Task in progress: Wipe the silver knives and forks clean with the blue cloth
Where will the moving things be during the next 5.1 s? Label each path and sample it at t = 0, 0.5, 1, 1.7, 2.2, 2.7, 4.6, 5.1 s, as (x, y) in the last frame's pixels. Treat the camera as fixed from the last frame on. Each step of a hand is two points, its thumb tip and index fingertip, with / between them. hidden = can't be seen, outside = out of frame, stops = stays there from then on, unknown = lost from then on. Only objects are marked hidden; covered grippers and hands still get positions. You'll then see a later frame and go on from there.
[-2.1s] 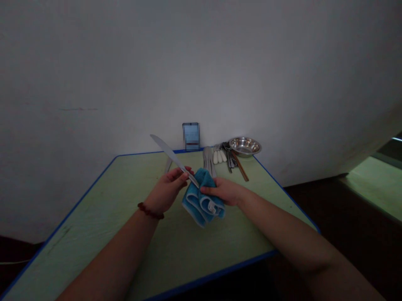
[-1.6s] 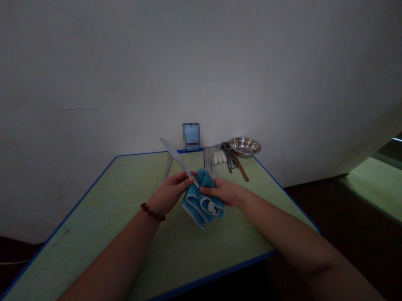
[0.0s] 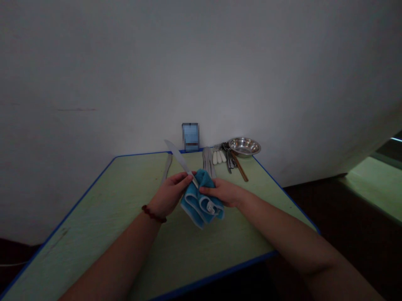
blue cloth: (202, 199) (202, 198) (202, 198) (208, 179) (209, 176) (209, 176) (212, 172) (216, 169)
silver table knife: (189, 172) (190, 173) (194, 176) (210, 164) (214, 161) (212, 163) (215, 172) (218, 174)
left hand: (195, 177)/(198, 173) (195, 176)/(198, 174) (196, 179)/(198, 181) (196, 178)/(195, 182) (210, 192)/(210, 191) (211, 195)/(212, 190) (214, 197)/(212, 198) (213, 199)/(213, 201)
right hand: (198, 190)/(196, 191) (199, 190)/(197, 190) (199, 190)/(197, 190) (208, 170)/(207, 172) (210, 168)/(209, 170) (209, 169)/(208, 170) (214, 164)/(213, 166) (218, 160)/(217, 163)

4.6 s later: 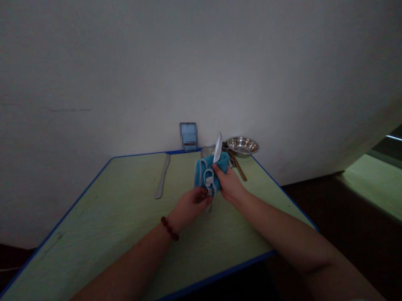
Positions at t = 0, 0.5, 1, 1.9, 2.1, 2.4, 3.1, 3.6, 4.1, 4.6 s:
blue cloth: (210, 172) (214, 169) (216, 167) (222, 161) (224, 160) (227, 158) (231, 156) (236, 154) (248, 150) (248, 150)
silver table knife: (214, 172) (216, 174) (217, 175) (219, 176) (219, 177) (221, 179) (222, 179) (223, 181) (223, 181) (207, 167)
left hand: (212, 197)/(211, 199) (212, 200)/(211, 201) (212, 201)/(211, 203) (212, 203)/(210, 205) (212, 204)/(210, 206) (212, 207)/(210, 208) (212, 207)/(211, 208) (211, 209)/(211, 210) (212, 210)/(211, 210) (210, 185)/(207, 186)
right hand: (212, 164)/(211, 166) (216, 161)/(215, 163) (219, 158)/(218, 160) (225, 153)/(224, 155) (226, 152)/(225, 153) (229, 150)/(228, 153) (234, 148)/(233, 150) (238, 146)/(238, 148) (252, 145)/(250, 146) (254, 145)/(252, 146)

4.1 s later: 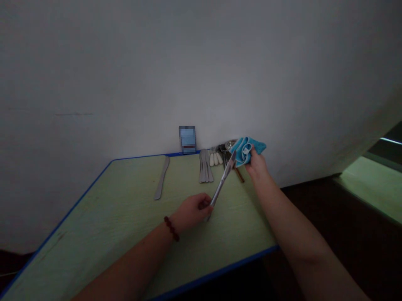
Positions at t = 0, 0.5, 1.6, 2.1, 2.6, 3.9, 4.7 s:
blue cloth: (247, 150) (247, 151) (248, 151) (248, 151) (248, 152) (241, 155) (238, 156)
silver table knife: (222, 181) (207, 167) (209, 164) (209, 164) (206, 164) (202, 166) (202, 166)
left hand: (212, 208)/(211, 209) (210, 184)/(208, 185) (213, 172)/(210, 176) (213, 173)/(209, 173) (213, 174)/(209, 175) (166, 181)/(163, 181) (162, 183)/(164, 184)
right hand: (250, 146)/(248, 147) (252, 146)/(250, 147) (253, 146)/(251, 147) (254, 147)/(252, 147) (254, 147)/(252, 147) (246, 150)/(244, 150) (243, 150)/(242, 151)

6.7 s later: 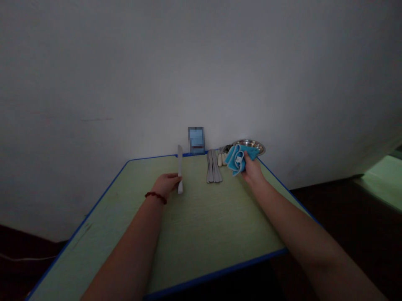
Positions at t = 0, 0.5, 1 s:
blue cloth: (240, 157) (231, 161) (221, 167)
silver table knife: (180, 170) (197, 168) (210, 167)
left hand: (181, 178)/(184, 177) (202, 177)/(201, 176) (215, 183)/(212, 179)
right hand: (244, 151)/(243, 152) (235, 154)/(233, 154) (221, 161)/(219, 161)

